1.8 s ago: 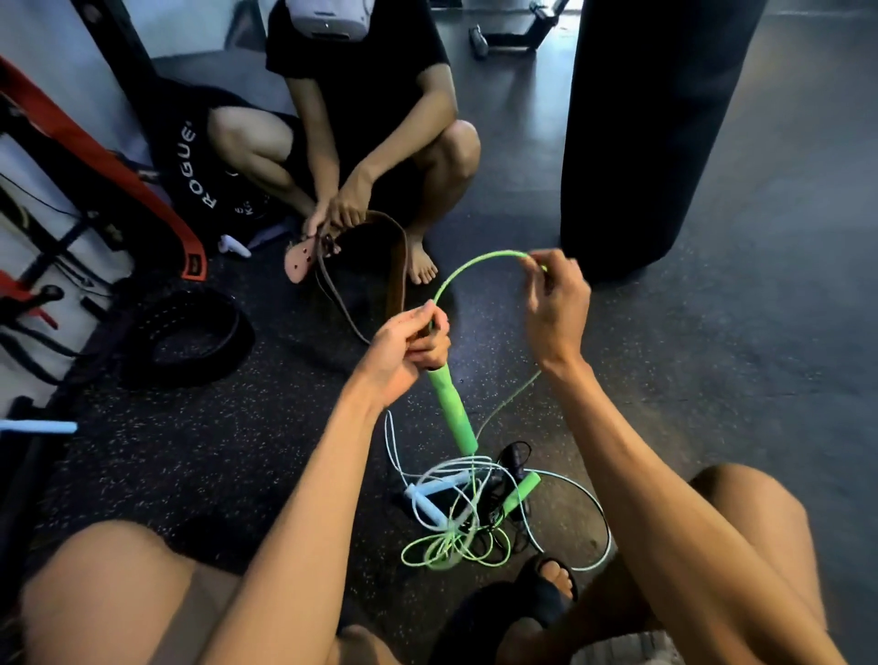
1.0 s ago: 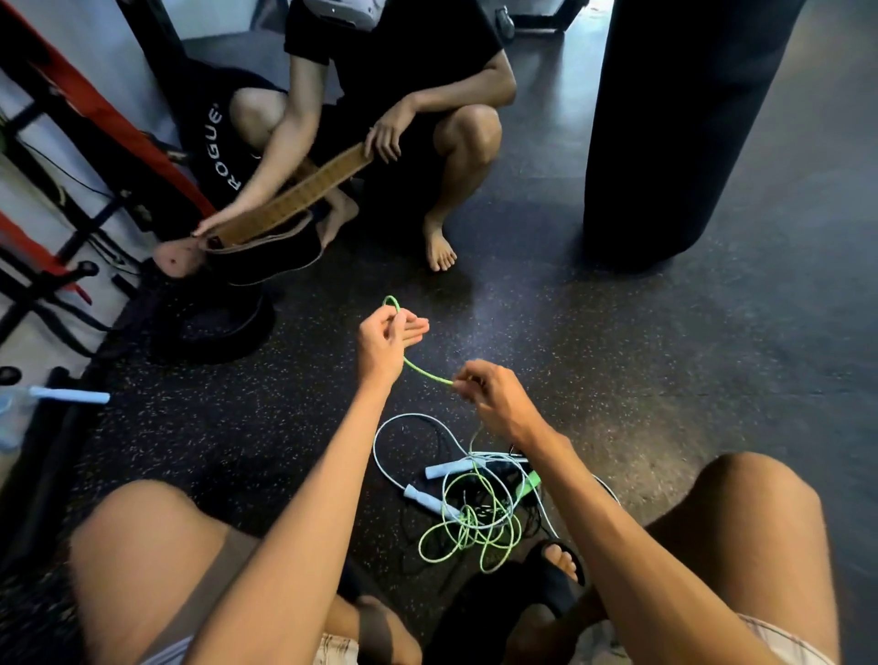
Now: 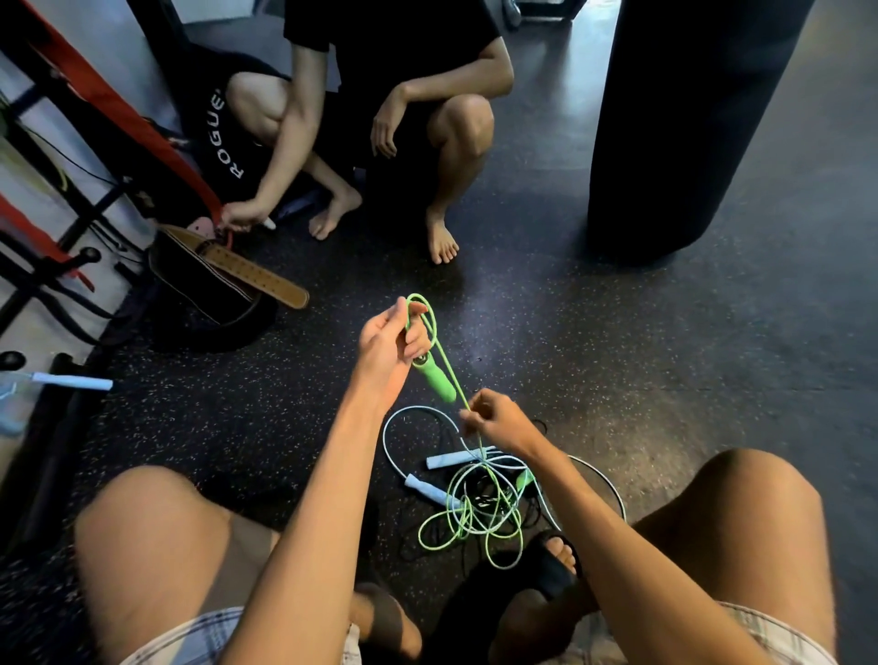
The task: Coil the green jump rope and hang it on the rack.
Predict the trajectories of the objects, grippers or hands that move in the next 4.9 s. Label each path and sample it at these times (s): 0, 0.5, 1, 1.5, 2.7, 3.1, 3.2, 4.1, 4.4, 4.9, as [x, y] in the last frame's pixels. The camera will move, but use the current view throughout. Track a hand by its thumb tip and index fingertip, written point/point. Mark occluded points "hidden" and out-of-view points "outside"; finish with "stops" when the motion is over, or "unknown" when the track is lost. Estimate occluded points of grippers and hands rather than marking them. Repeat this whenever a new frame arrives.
green jump rope: [442, 384] [443, 389] [454, 342] [456, 382] [435, 378] [407, 357] [408, 364] [441, 382] [426, 380] [426, 383]
left hand: [405, 303]/[426, 314] [421, 327]/[429, 345] [450, 313]/[464, 338] [431, 293]/[441, 313] [387, 305]/[395, 315] [354, 293]/[373, 298] [362, 297]/[381, 303] [410, 304]/[423, 320] [390, 300]/[408, 308] [420, 330]/[427, 345]
right hand: [460, 413]/[470, 416] [457, 399]/[456, 411] [471, 294]/[464, 315] [496, 384]/[480, 387] [498, 332]/[488, 344] [458, 392]/[463, 393] [452, 390]/[456, 392] [460, 355]/[466, 371] [459, 433]/[469, 434] [440, 380]/[444, 401]

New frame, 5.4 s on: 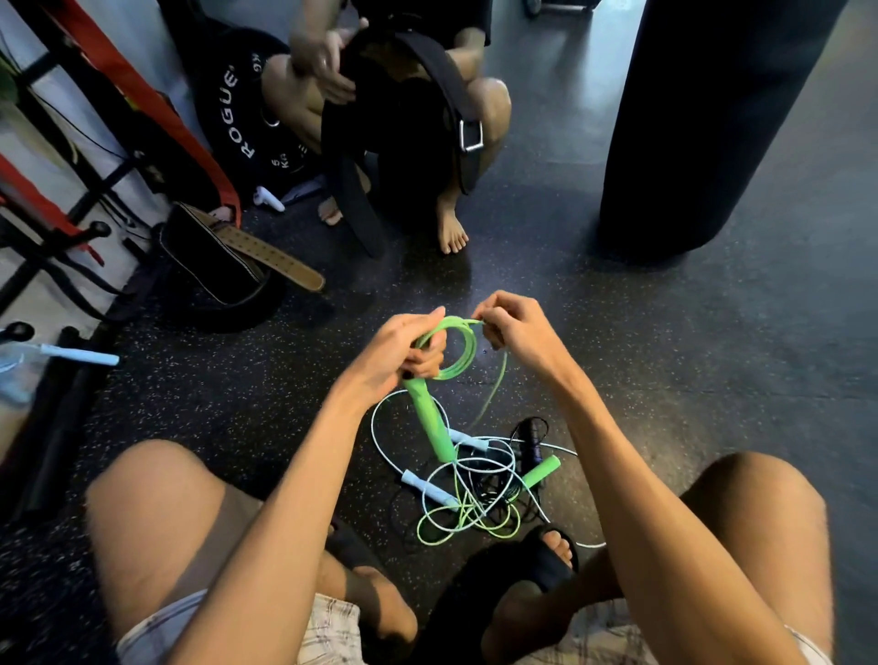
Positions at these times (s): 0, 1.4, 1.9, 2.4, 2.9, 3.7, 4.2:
left hand: [445, 312]/[436, 348] [444, 354]/[448, 369] [465, 327]/[460, 361] [429, 315]/[426, 339] [420, 324]/[423, 347] [431, 318]/[439, 343] [385, 299]/[399, 309]
right hand: [487, 315]/[475, 323] [453, 361]/[453, 382] [479, 310]/[466, 314] [480, 422]/[479, 423] [507, 352]/[496, 352] [526, 290]/[512, 283] [476, 388]/[481, 402]

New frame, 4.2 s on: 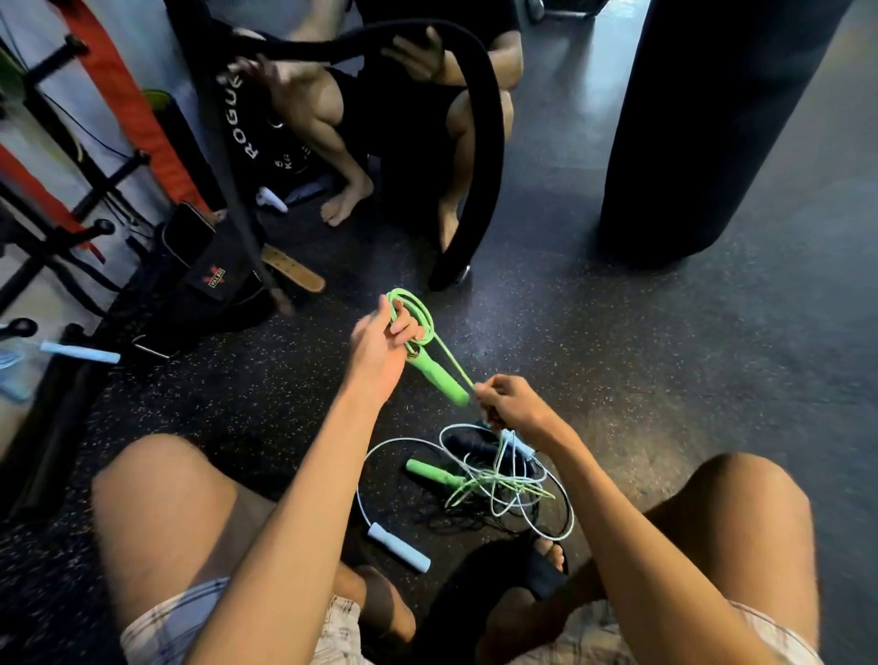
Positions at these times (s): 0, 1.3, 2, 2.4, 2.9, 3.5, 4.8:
green jump rope: [431, 367] [447, 396] [432, 382] [447, 386] [489, 357] [496, 414] [440, 405]
light blue jump rope: [494, 473] [494, 473] [494, 473] [494, 473] [494, 473] [494, 473] [513, 407]
left hand: [388, 299]/[401, 309] [466, 340]/[445, 364] [430, 335]/[420, 365] [445, 340]/[438, 372] [506, 349]/[491, 371] [500, 369]/[503, 384] [435, 398]/[424, 403]
right hand: [476, 388]/[481, 402] [486, 343]/[481, 343] [512, 343]/[503, 345] [530, 314]/[518, 312] [536, 271]/[522, 264] [519, 306]/[518, 318] [543, 376]/[564, 362]

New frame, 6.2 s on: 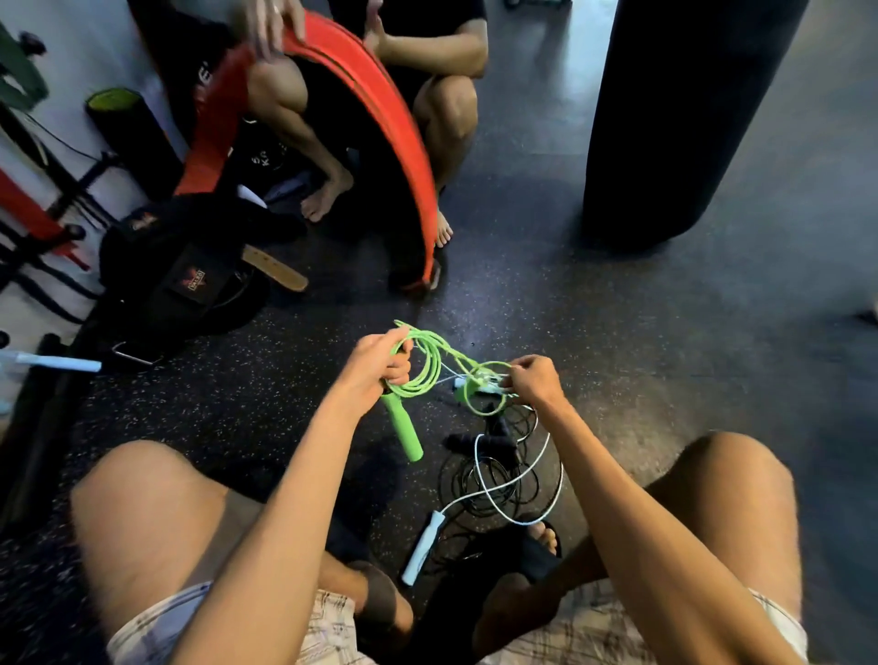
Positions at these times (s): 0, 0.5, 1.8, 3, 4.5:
green jump rope: [428, 367] [425, 361] [433, 370] [404, 378] [422, 366]
left hand: [409, 331]/[406, 351] [405, 323]/[404, 343] [448, 361]/[439, 373] [391, 397]/[383, 399] [405, 323]/[410, 348]
right hand: [511, 376]/[499, 379] [497, 370]/[491, 353] [459, 358]/[454, 361] [519, 331]/[518, 344] [516, 376]/[520, 364]

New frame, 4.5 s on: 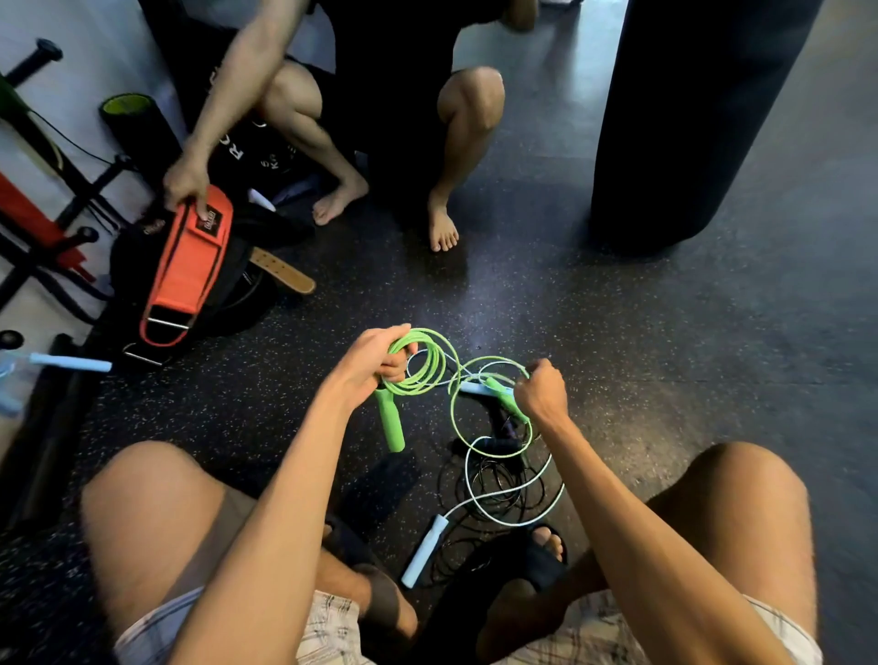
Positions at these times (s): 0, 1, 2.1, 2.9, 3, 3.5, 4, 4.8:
green jump rope: [428, 370] [398, 334] [447, 351] [410, 320] [420, 330] [453, 385] [442, 337] [367, 305]
left hand: [412, 327]/[417, 353] [399, 308]/[404, 318] [426, 313]/[434, 328] [416, 323]/[423, 332] [431, 337]/[433, 350] [462, 349]/[458, 380] [414, 293]/[424, 309] [382, 310]/[390, 314]
right hand: [523, 381]/[527, 369] [452, 400]/[453, 404] [479, 339]/[486, 350] [448, 374]/[450, 382] [448, 362]/[451, 376] [456, 335]/[476, 342] [484, 342]/[487, 362] [454, 367]/[453, 385]

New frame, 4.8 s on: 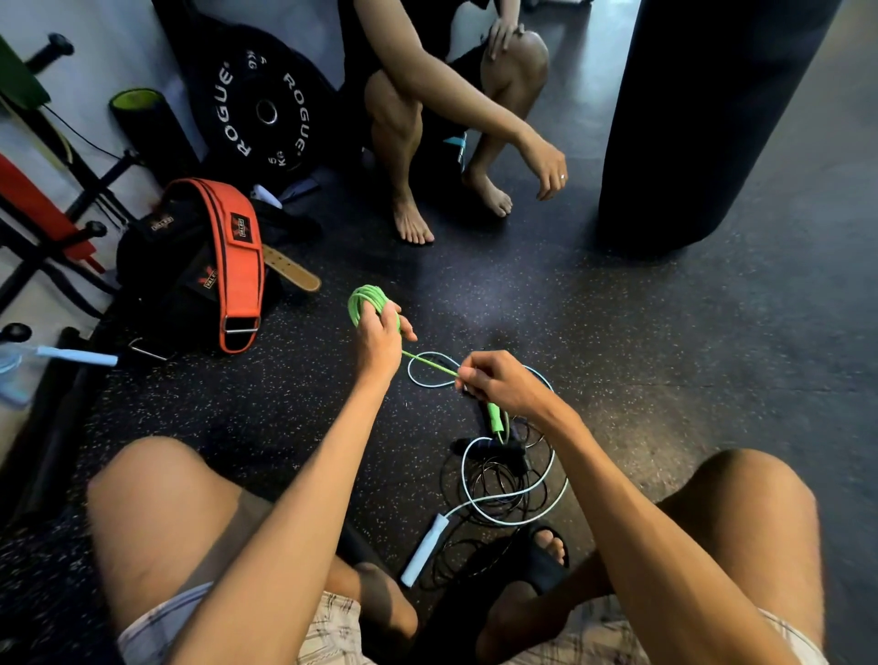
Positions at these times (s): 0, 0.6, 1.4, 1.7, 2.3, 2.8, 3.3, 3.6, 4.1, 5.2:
green jump rope: [373, 304] [453, 373] [437, 312] [408, 320] [436, 375] [444, 406] [383, 361] [322, 348] [212, 340] [36, 337]
left hand: [388, 309]/[395, 313] [455, 340]/[457, 369] [403, 282]/[418, 295] [386, 277]/[400, 291] [445, 357]/[445, 377] [443, 361]/[437, 391] [366, 325]/[368, 352] [291, 323]/[303, 341] [180, 343]/[183, 350] outside
right hand: [460, 368]/[459, 386] [477, 313]/[474, 337] [481, 345]/[483, 362] [459, 387]/[468, 387] [450, 362]/[457, 373] [444, 356]/[458, 361] [394, 316]/[387, 359] [335, 315]/[322, 346] [220, 314]/[210, 324] [46, 312]/[44, 312]

